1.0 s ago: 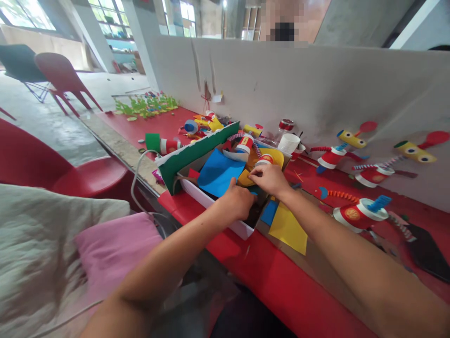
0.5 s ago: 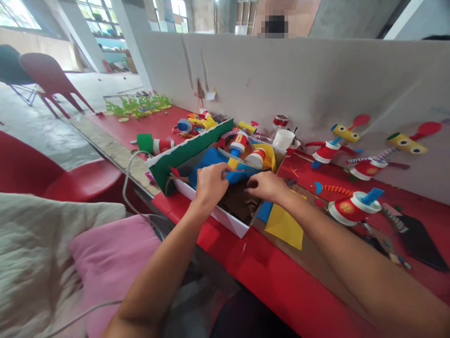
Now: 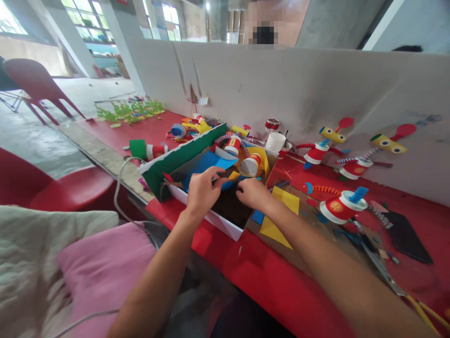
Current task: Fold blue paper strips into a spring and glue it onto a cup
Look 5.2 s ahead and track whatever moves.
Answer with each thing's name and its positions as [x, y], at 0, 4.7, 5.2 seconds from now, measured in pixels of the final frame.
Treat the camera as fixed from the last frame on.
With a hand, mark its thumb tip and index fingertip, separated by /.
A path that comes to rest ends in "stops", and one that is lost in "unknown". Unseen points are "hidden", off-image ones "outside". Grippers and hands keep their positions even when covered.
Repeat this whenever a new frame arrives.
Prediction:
left hand: [223, 178]/[226, 174] [254, 187]/[257, 184] [257, 171]/[257, 173]

